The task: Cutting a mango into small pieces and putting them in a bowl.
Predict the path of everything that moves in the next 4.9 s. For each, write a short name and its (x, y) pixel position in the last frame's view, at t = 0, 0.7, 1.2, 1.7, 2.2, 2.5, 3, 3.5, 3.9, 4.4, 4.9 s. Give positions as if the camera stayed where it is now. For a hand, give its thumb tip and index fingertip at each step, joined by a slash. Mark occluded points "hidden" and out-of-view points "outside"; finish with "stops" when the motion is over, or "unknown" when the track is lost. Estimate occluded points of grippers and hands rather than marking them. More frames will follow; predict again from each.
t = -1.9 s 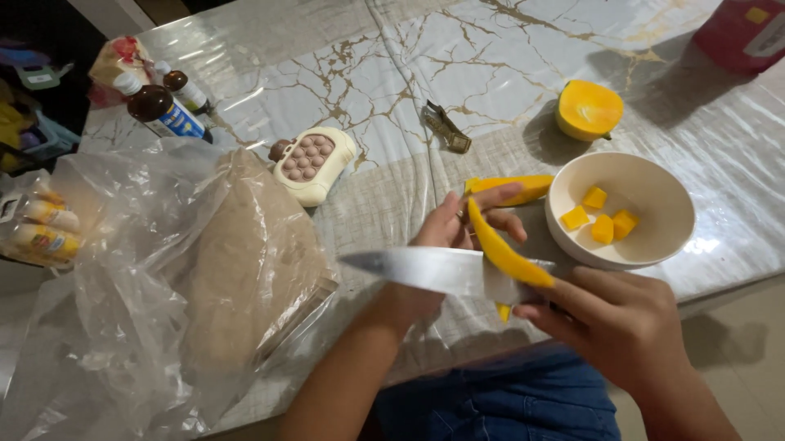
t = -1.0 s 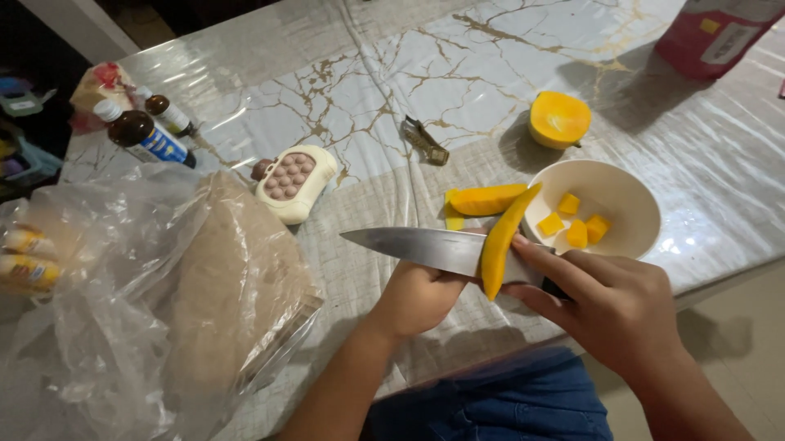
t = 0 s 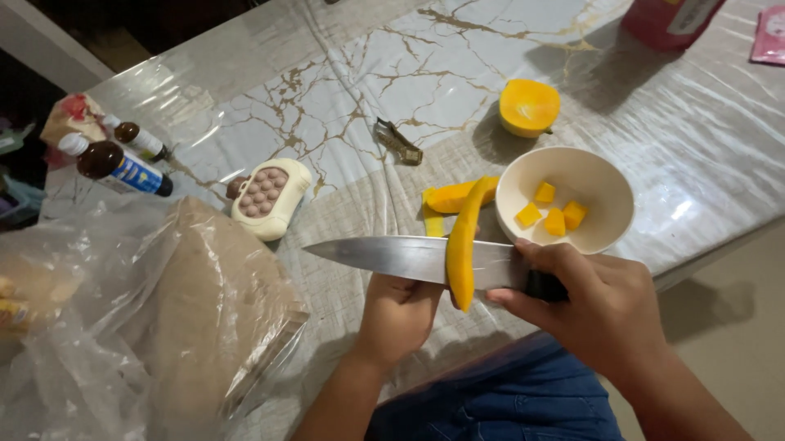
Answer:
large kitchen knife with black handle: (432, 261) (441, 288) (454, 322) (433, 333) (438, 334) (438, 334) (438, 326) (503, 265) (499, 259) (505, 272) (515, 263)
long mango slice: (462, 243) (468, 272) (473, 292) (442, 308) (443, 303) (441, 303) (441, 302) (435, 273) (442, 266) stops
yellow-green strip of mango peel: hidden hidden hidden (443, 357) (456, 357) (455, 358) (455, 352) (464, 293) (476, 285) (469, 292) (468, 291)
left hand: (446, 275)/(453, 267) (454, 296)/(461, 297) (431, 309)/(449, 282) (415, 280)/(446, 257) (418, 276)/(432, 259) (418, 278)/(431, 260) (414, 280)/(425, 260) (404, 261)/(406, 250) (418, 279)/(416, 258) (419, 283)/(419, 261) (421, 285)/(418, 263)
right hand: (493, 295)/(528, 252) (497, 314)/(529, 266) (504, 334)/(531, 280) (491, 351)/(505, 287) (493, 347)/(507, 290) (494, 345)/(508, 289) (495, 342)/(511, 288) (544, 300)/(498, 287) (545, 297)/(500, 295) (550, 294)/(513, 300) (564, 290)/(530, 311)

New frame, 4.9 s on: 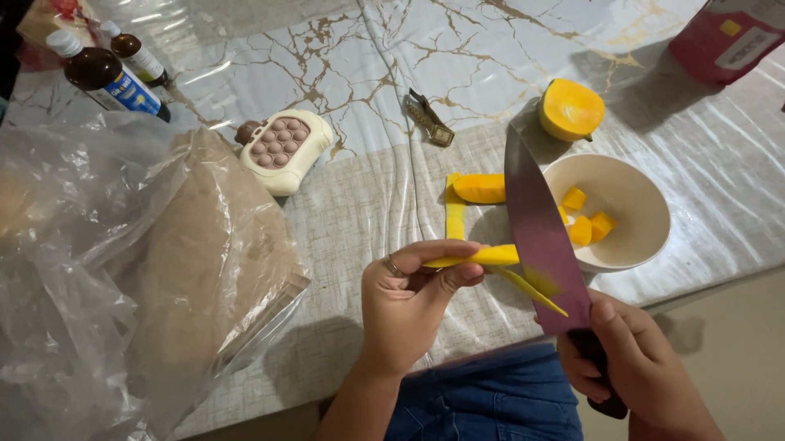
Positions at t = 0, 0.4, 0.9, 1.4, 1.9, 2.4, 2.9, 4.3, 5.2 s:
large kitchen knife with black handle: (551, 263) (541, 265) (537, 265) (523, 276) (521, 268) (537, 273) (535, 278) (548, 271) (540, 264)
long mango slice: (500, 255) (496, 260) (496, 264) (494, 267) (497, 268) (508, 276) (516, 280) (524, 278) (534, 286)
yellow-green strip of mango peel: (525, 285) (527, 294) (530, 302) (525, 311) (534, 307) (552, 312) (555, 315) (558, 315) (542, 331)
left hand: (472, 271)/(472, 247) (474, 272)/(474, 248) (478, 276)/(480, 252) (471, 272)/(476, 253) (480, 276)/(484, 256) (492, 281)/(498, 261) (499, 286)/(505, 266) (499, 274)/(520, 262) (505, 279)/(522, 268)
right hand: (601, 299)/(557, 314) (593, 299)/(552, 312) (584, 300)/(537, 312) (571, 316)/(527, 314) (568, 308)/(525, 306) (577, 314)/(527, 308) (570, 314)/(527, 307) (582, 311)/(531, 302) (571, 315)/(541, 348)

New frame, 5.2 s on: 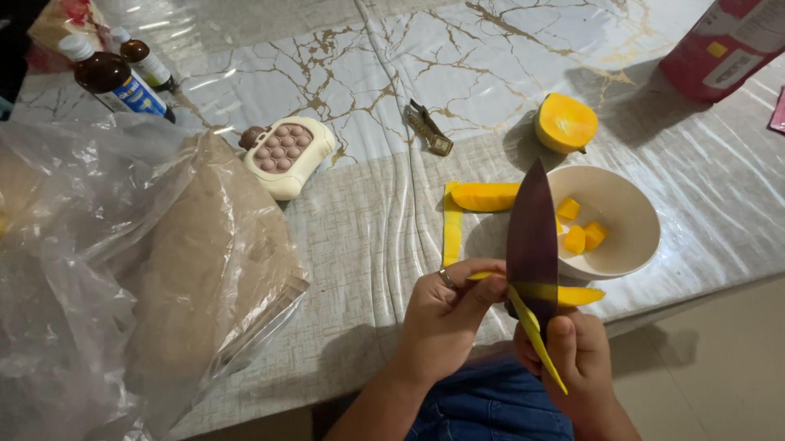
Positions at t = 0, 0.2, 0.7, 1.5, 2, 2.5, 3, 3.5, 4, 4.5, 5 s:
large kitchen knife with black handle: (534, 269) (544, 279) (530, 285) (528, 283) (523, 292) (531, 293) (541, 252) (536, 245) (560, 227) (556, 225) (478, 311)
long mango slice: (527, 290) (539, 296) (541, 293) (557, 301) (548, 304) (511, 284) (477, 289) (493, 286) (495, 289) (472, 293) (461, 270)
yellow-green strip of mango peel: (535, 334) (544, 344) (525, 350) (519, 356) (481, 341) (469, 330) (472, 306) (492, 292) (504, 282) (457, 235) (464, 223)
left hand: (499, 283)/(515, 274) (498, 293)/(509, 280) (492, 296)/(493, 277) (496, 294)/(499, 282) (493, 291)/(496, 280) (483, 282)/(485, 265) (477, 266)/(475, 249) (486, 272)/(474, 252) (484, 271)/(504, 247) (478, 277)/(494, 262) (471, 284)/(479, 249)
right hand: (563, 319)/(535, 352) (577, 325)/(537, 348) (561, 324)/(529, 341) (560, 325)/(533, 353) (553, 331)/(535, 360) (561, 337)/(528, 341) (491, 315)/(503, 282) (495, 296)/(493, 299) (504, 281)/(504, 261) (512, 282)/(525, 239) (513, 347)/(517, 271)

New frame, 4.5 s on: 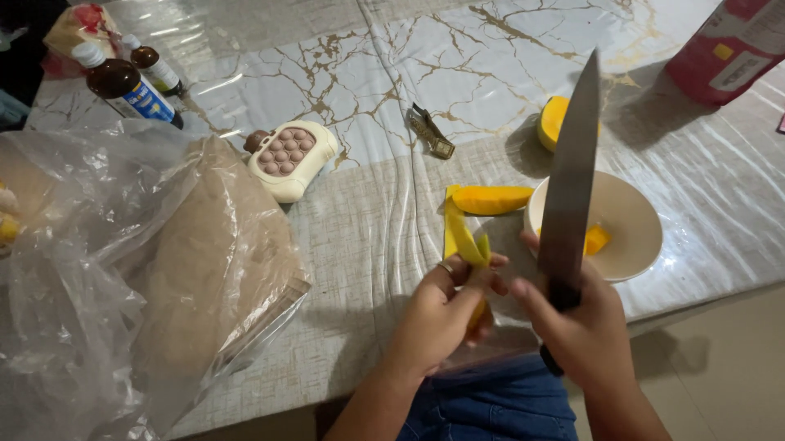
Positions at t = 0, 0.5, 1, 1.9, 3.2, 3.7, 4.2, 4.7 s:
large kitchen knife with black handle: (564, 227) (484, 313) (481, 291) (476, 272) (432, 337) (433, 314) (431, 318) (426, 329)
long mango slice: (478, 294) (467, 271) hidden hidden hidden (423, 349) hidden hidden
yellow-green strip of mango peel: (464, 236) (471, 224) (490, 304) (471, 287) (444, 355) (446, 344) (456, 345) (458, 349)
left hand: (484, 278)/(501, 264) (477, 285)/(485, 251) (486, 316)/(508, 262) (481, 304)/(485, 279) (445, 297)/(471, 271) (425, 276)/(464, 247) (445, 279)/(458, 292) (456, 315)/(450, 308)
right hand: (519, 284)/(533, 241) (519, 350)/(525, 273) (521, 336)/(538, 267) (509, 314)/(537, 257) (483, 358)/(491, 287) (476, 349)/(489, 278) (477, 349)/(493, 279) (475, 359)/(491, 283)

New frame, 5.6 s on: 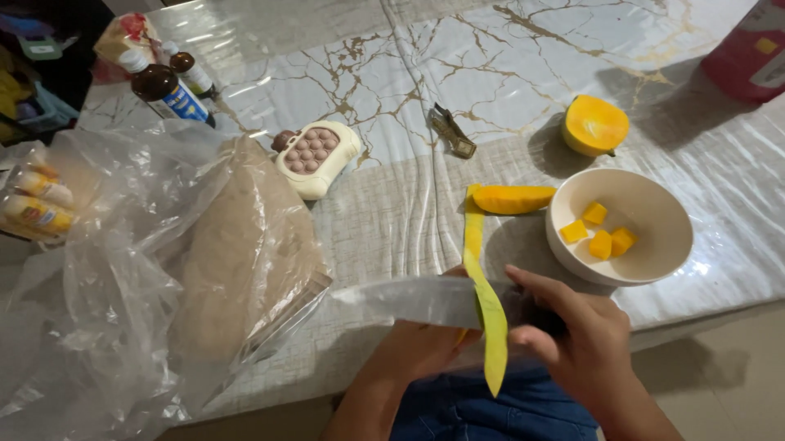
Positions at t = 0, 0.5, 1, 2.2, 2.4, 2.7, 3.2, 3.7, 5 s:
large kitchen knife with black handle: (456, 303) (460, 269) (457, 266) (488, 202) (471, 195) (500, 174) (624, 179) hidden (508, 223)
long mango slice: (462, 334) hidden hidden (467, 255) (461, 254) (443, 244) (444, 240) (525, 246) (494, 213)
yellow-green strip of mango peel: (493, 327) (473, 298) (459, 290) (501, 199) (491, 202) (521, 169) (505, 251) stops
left hand: (477, 318)/(476, 309) (471, 284)/(483, 251) (468, 293)/(470, 264) (463, 272)/(471, 258) (459, 269)/(465, 255) (446, 262)/(457, 249) (445, 256)/(455, 230) (533, 258)/(533, 240) (487, 221)/(498, 220)
right hand: (502, 335)/(516, 270) (503, 306)/(512, 257) (494, 301)/(513, 242) (515, 209)/(461, 220) (508, 199)/(461, 211) (531, 163)/(492, 196) (651, 189)/(598, 220) (603, 307)/(591, 249) (526, 260)/(529, 199)

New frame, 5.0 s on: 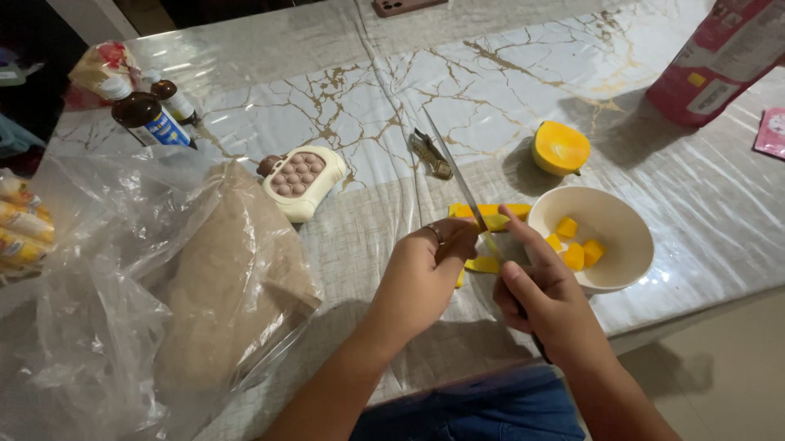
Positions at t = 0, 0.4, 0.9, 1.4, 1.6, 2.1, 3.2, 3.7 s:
large kitchen knife with black handle: (488, 239) (498, 238) (495, 247) (494, 251) (504, 249) (507, 241) (511, 258) (606, 229)
long mango slice: (476, 229) (477, 233) (478, 238) (482, 245) (451, 260) (451, 263) (503, 244) (596, 237)
left hand: (471, 236)/(479, 236) (475, 237)/(483, 238) (479, 251)/(487, 243) (474, 263)/(487, 251) (469, 260)/(480, 252) (450, 269)/(451, 237) (496, 256)/(504, 243) (584, 245)/(598, 238)
right hand: (506, 271)/(505, 217) (521, 274)/(508, 230) (522, 279)/(506, 243) (525, 286)/(511, 247) (526, 275)/(511, 241) (522, 264)/(499, 254) (533, 291)/(544, 245) (631, 279)/(637, 244)

